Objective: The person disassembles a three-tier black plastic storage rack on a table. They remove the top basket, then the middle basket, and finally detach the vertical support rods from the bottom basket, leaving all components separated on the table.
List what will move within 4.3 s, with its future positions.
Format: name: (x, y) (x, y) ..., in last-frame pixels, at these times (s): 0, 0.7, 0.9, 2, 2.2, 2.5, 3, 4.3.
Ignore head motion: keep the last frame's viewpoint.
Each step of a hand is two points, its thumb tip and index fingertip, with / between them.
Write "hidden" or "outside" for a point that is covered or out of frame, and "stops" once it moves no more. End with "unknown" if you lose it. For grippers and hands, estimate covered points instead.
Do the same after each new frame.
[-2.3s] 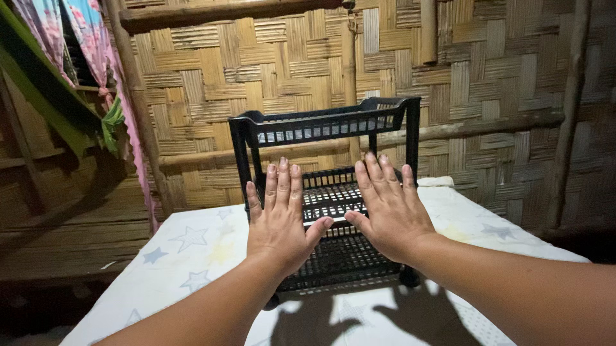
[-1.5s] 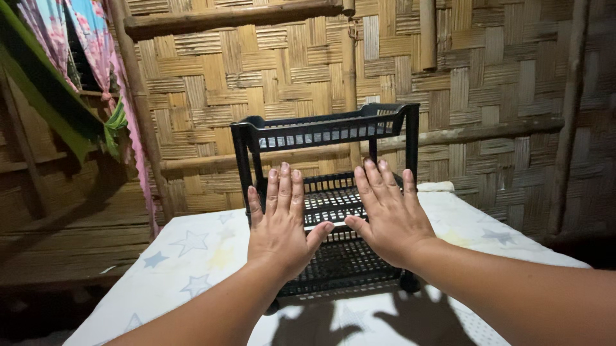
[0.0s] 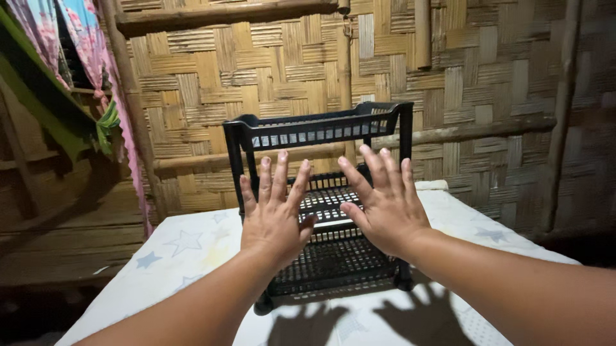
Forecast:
left hand: (317, 221)/(304, 164) (325, 176)/(306, 116) (326, 167)/(311, 105) (328, 174)/(328, 109) (330, 178)/(328, 111) (330, 177)/(325, 113) (329, 176)/(325, 111) (328, 184)/(324, 114)
right hand: (342, 206)/(343, 161) (373, 164)/(390, 110) (379, 163)/(395, 108) (375, 170)/(396, 117) (375, 163)/(401, 111) (379, 144)/(417, 99) (400, 109)/(402, 111) (395, 109)/(402, 113)

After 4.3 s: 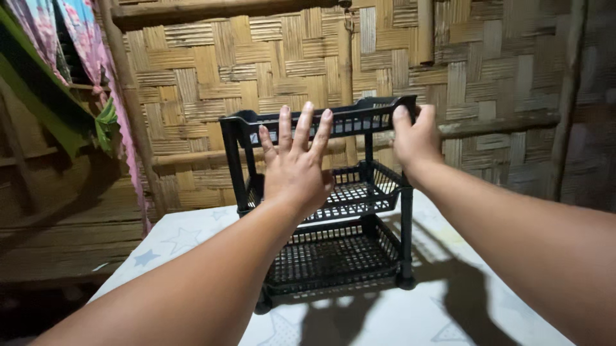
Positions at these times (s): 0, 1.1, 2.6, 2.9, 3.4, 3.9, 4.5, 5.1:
black plastic tiered rack: (332, 200) (333, 199) (356, 200) (351, 197) (356, 190) (356, 197) (369, 191) (373, 187)
black plastic basket: (319, 121) (331, 109) (356, 119) (342, 121) (349, 121) (346, 126) (365, 122) (369, 118)
left hand: (332, 183)/(327, 112) (321, 215)/(311, 146) (342, 231)/(327, 206) (371, 222)/(345, 198) (365, 213)/(349, 193) (345, 177)/(331, 142) (360, 172)/(348, 118) (353, 192)/(341, 140)
right hand: (399, 106)/(406, 111) (383, 190)/(371, 184) (376, 211)/(360, 200) (379, 201)/(373, 191) (410, 192)/(396, 173) (400, 145)/(388, 147) (417, 152)/(419, 147) (429, 103)/(420, 123)

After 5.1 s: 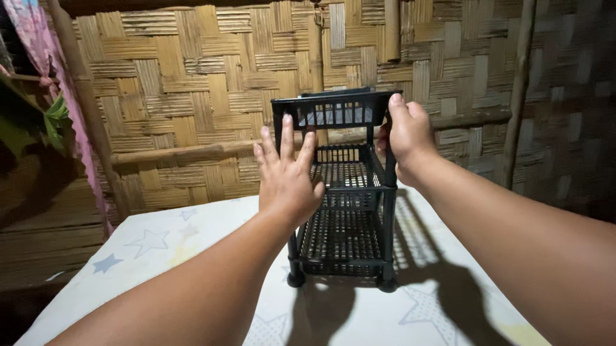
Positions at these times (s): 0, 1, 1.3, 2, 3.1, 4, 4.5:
black plastic tiered rack: (342, 180) (340, 178) (333, 181) (326, 181) (322, 189) (342, 189) (341, 190)
black plastic basket: (337, 109) (339, 105) (333, 108) (324, 108) (310, 110) (335, 111) (334, 108)
left hand: (322, 185)/(309, 132) (296, 185)/(268, 139) (299, 193)/(271, 148) (311, 211)/(302, 181) (308, 197)/(311, 191) (327, 181)/(327, 126) (332, 178)/(321, 124)
right hand: (396, 95)/(387, 114) (385, 164)/(398, 159) (388, 164)/(396, 161) (363, 207)/(362, 166) (349, 191)/(371, 190) (427, 96)/(415, 114) (427, 87)/(419, 104)

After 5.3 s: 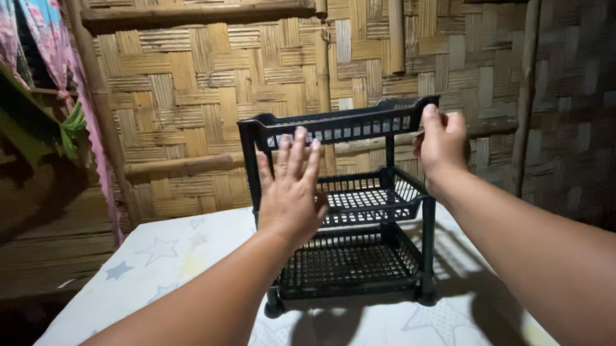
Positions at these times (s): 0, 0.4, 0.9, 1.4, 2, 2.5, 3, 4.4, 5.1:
black plastic basket: (340, 124) (344, 124) (348, 122) (355, 125) (345, 126) (341, 126) (341, 126) (341, 126) (333, 128)
left hand: (331, 201)/(317, 139) (302, 223)/(290, 185) (297, 224)/(303, 222) (319, 228)/(291, 184) (309, 217)/(286, 185) (297, 136)/(275, 127) (291, 128)/(275, 133) (281, 124)/(262, 133) (317, 216)/(304, 205)
right hand: (430, 106)/(428, 122) (397, 197)/(454, 154) (403, 195)/(424, 162) (387, 215)/(400, 185) (376, 203)/(385, 182) (345, 148)/(347, 115) (340, 150)/(339, 117) (332, 149)/(333, 118) (367, 211)/(374, 194)

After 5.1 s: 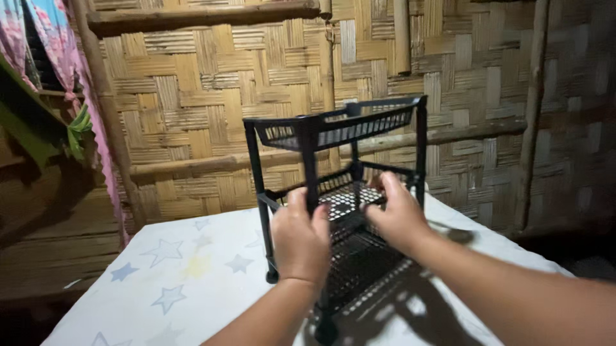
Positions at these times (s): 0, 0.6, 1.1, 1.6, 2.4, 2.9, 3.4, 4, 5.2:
black plastic tiered rack: (343, 202) (338, 202) (333, 193) (364, 185) (366, 186) (356, 186) (328, 189) (330, 199) (329, 204)
black plastic basket: (337, 124) (337, 121) (325, 120) (365, 115) (363, 115) (353, 119) (317, 119) (324, 123) (327, 125)
left hand: (322, 207)/(310, 197) (306, 218)/(291, 196) (319, 208)/(292, 192) (314, 169)/(301, 153) (326, 171)/(303, 108) (312, 201)/(292, 165) (347, 232)/(319, 186) (323, 227)/(323, 210) (265, 220)/(264, 198)
right hand: (369, 204)/(376, 188) (338, 220)/(353, 184) (340, 207)/(345, 215) (413, 179)/(426, 180) (419, 164)/(425, 98) (399, 190)/(420, 154) (339, 193)/(344, 161) (374, 220)/(362, 184) (355, 210)/(343, 206)

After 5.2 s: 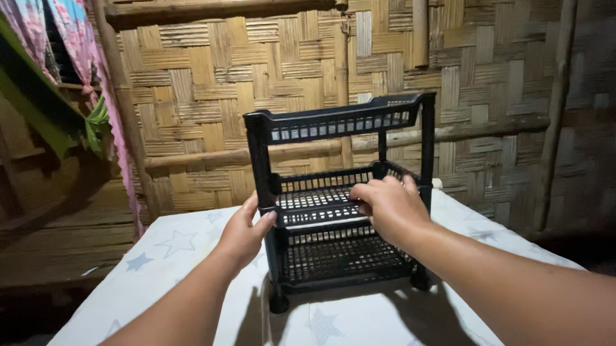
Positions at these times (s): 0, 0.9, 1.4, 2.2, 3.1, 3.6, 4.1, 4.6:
black plastic tiered rack: (342, 200) (355, 197) (350, 190) (350, 190) (350, 190) (350, 190) (350, 190) (362, 192)
black plastic basket: (341, 119) (354, 113) (353, 117) (353, 113) (349, 109) (343, 96) (327, 92) (310, 94)
left hand: (276, 215)/(276, 192) (287, 199)/(272, 175) (288, 150)/(259, 105) (293, 118)/(265, 100) (289, 120)/(266, 99) (276, 102)/(255, 88) (257, 101)/(236, 84) (245, 101)/(223, 83)
right hand: (368, 206)/(356, 203) (372, 199)/(371, 181) (397, 159)/(398, 138) (406, 141)/(412, 103) (403, 149)/(408, 103) (399, 137)/(403, 92) (365, 204)/(354, 161) (399, 189)/(381, 190)

